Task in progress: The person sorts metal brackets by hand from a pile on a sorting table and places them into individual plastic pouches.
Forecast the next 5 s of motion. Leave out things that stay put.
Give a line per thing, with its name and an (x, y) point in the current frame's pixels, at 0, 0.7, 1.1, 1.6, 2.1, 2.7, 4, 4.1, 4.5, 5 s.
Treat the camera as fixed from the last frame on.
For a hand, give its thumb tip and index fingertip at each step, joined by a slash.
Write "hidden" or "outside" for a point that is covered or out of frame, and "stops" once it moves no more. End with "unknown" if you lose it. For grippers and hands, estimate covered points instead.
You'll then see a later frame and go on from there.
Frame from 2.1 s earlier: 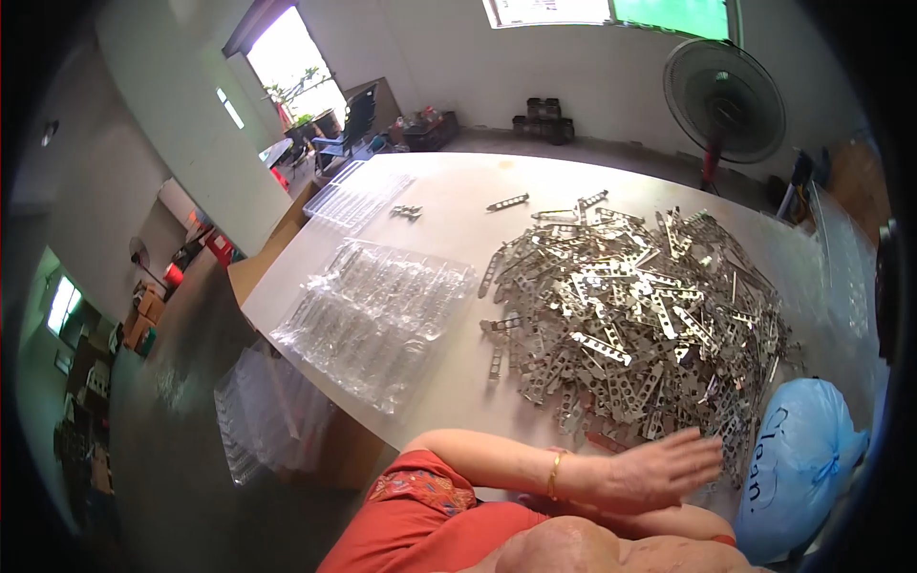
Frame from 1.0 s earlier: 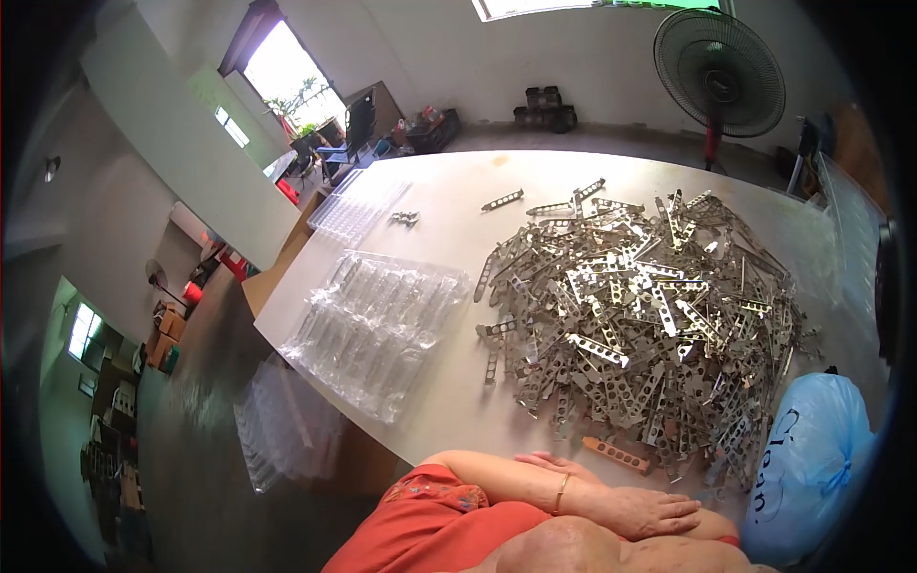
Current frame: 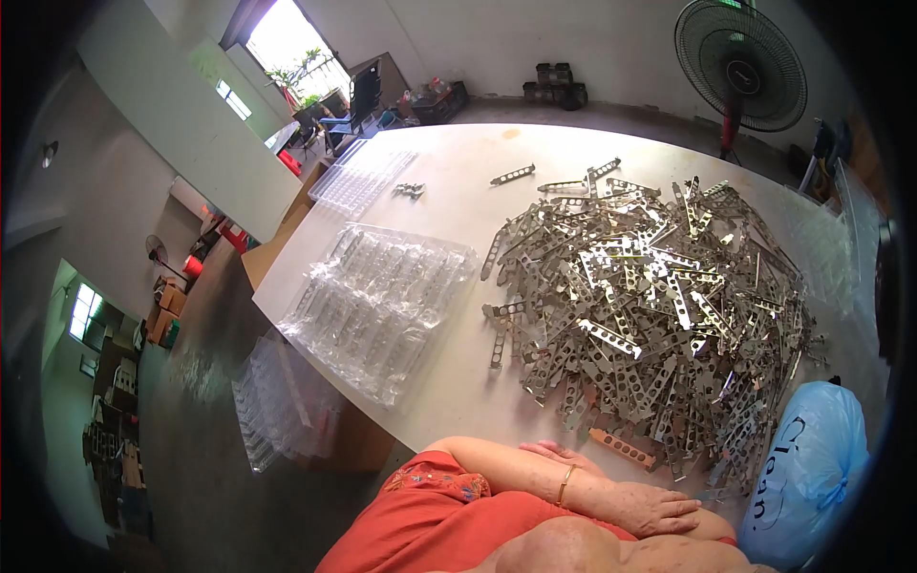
left hand: (660, 532)/(693, 518) (659, 534)/(692, 519) (657, 537)/(691, 520) (655, 538)/(683, 524) (602, 470)/(620, 450) outside outside/(289, 569) outside (392, 525)/(417, 526) (327, 565)/(305, 562)
right hand: (557, 450)/(531, 444) (552, 453)/(522, 448) (545, 466)/(523, 450) (544, 467)/(522, 450) (531, 490)/(517, 469) stops

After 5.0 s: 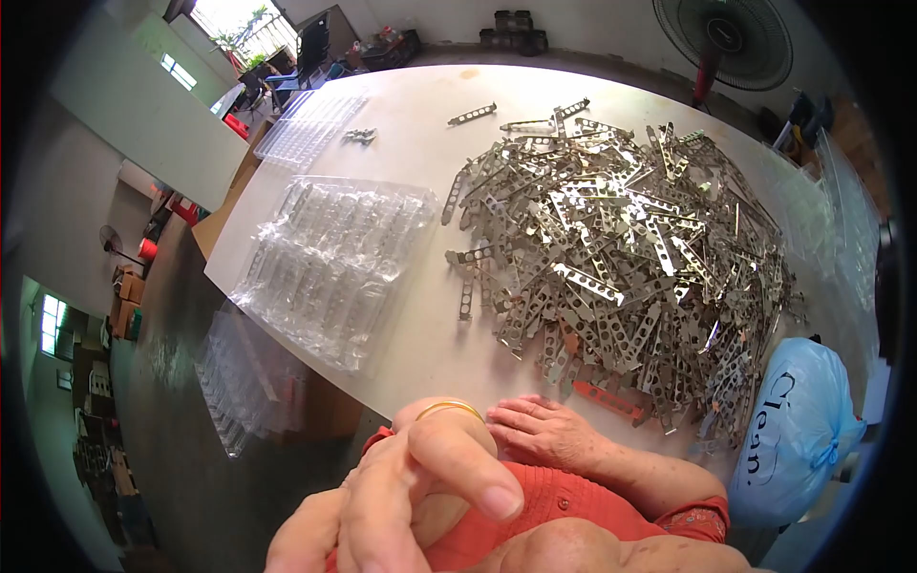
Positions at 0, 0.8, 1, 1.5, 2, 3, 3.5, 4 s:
left hand: outside outside outside outside (379, 557)/(411, 519) (614, 474)/(622, 475) (638, 506)/(663, 489) (644, 515)/(665, 498)
right hand: (518, 450)/(497, 425) (520, 451)/(500, 425) (520, 451)/(499, 426) (518, 449)/(497, 426) (519, 452)/(499, 425) (519, 442)/(506, 430) (517, 434)/(505, 419) (517, 419)/(506, 403)

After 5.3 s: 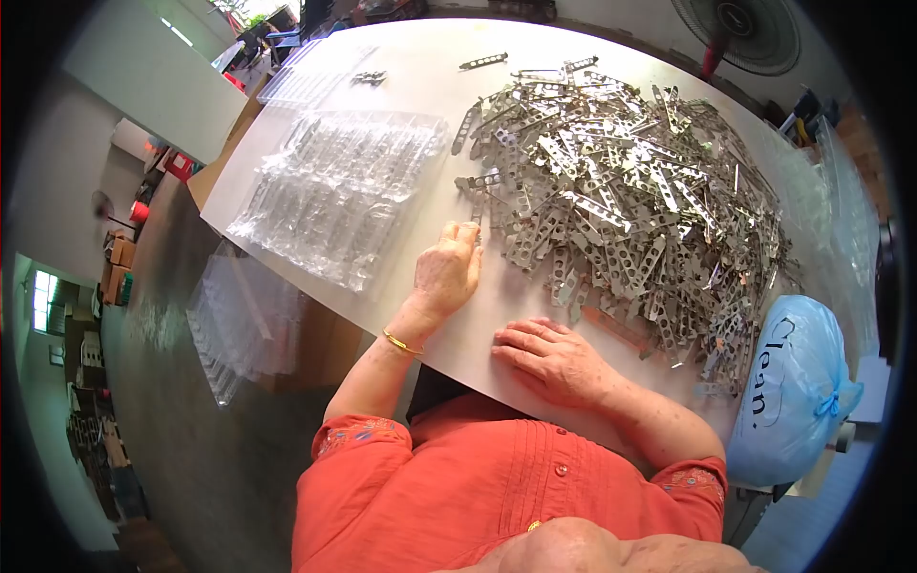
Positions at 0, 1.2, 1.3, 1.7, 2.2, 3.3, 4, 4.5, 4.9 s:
perforated metal bracket: (476, 219) (594, 233) (602, 232) (625, 245) (669, 210) (635, 192) (624, 210) (644, 219) (697, 254)
left hand: (480, 249)/(476, 236) (559, 279)/(564, 275) (567, 278)/(572, 274) (598, 268)/(600, 266) (624, 265)/(626, 259) (607, 264)/(610, 255) (606, 274)/(613, 268) (614, 293)/(625, 270) (612, 291)/(626, 274)
right hand: (526, 368)/(509, 350) (529, 369)/(513, 353) (529, 369)/(513, 353) (529, 368)/(514, 353) (531, 368)/(514, 350) (533, 365)/(515, 347) (644, 247)/(643, 251) (657, 252)/(649, 255) (702, 277)/(695, 287)

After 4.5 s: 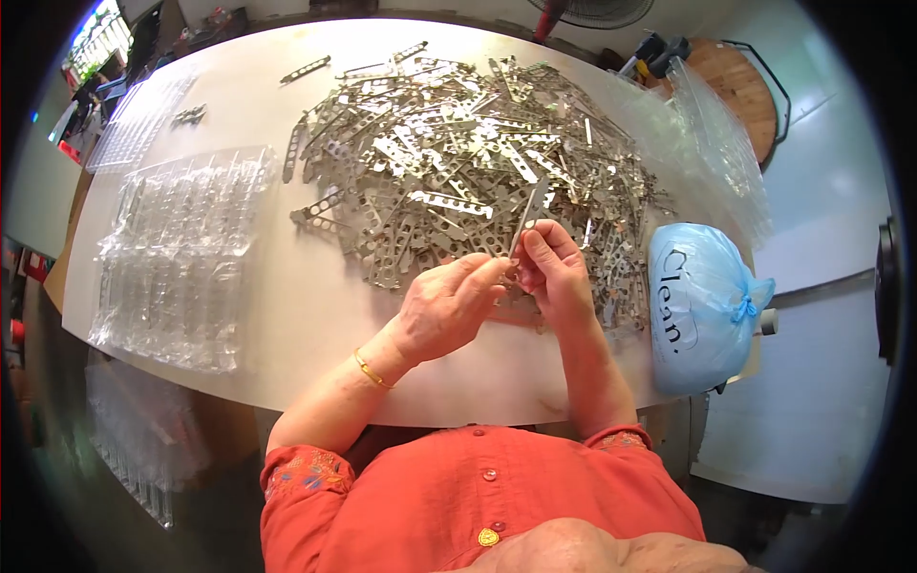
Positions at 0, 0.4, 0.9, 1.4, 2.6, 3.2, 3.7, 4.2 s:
perforated metal bracket: (529, 218) (586, 245) (494, 250) (451, 275) (427, 252) (438, 236) (444, 242) (452, 250)
perforated metal bracket: hidden hidden (497, 250) (505, 236) (520, 234) (520, 198) (499, 214) (471, 247)
left hand: (499, 290)/(507, 266) (496, 288)/(508, 268) (486, 264)/(486, 265) (459, 244)/(463, 255) (418, 215)/(424, 226) (435, 223)/(442, 233) (437, 224)/(444, 235) (443, 230)/(452, 238)
right hand: (533, 234)/(524, 239) (589, 248)/(585, 260) (506, 258)/(501, 267) (509, 237)/(513, 234) (528, 212)/(530, 220) (541, 228)/(529, 240) (525, 243)/(510, 253) (494, 265)/(478, 272)

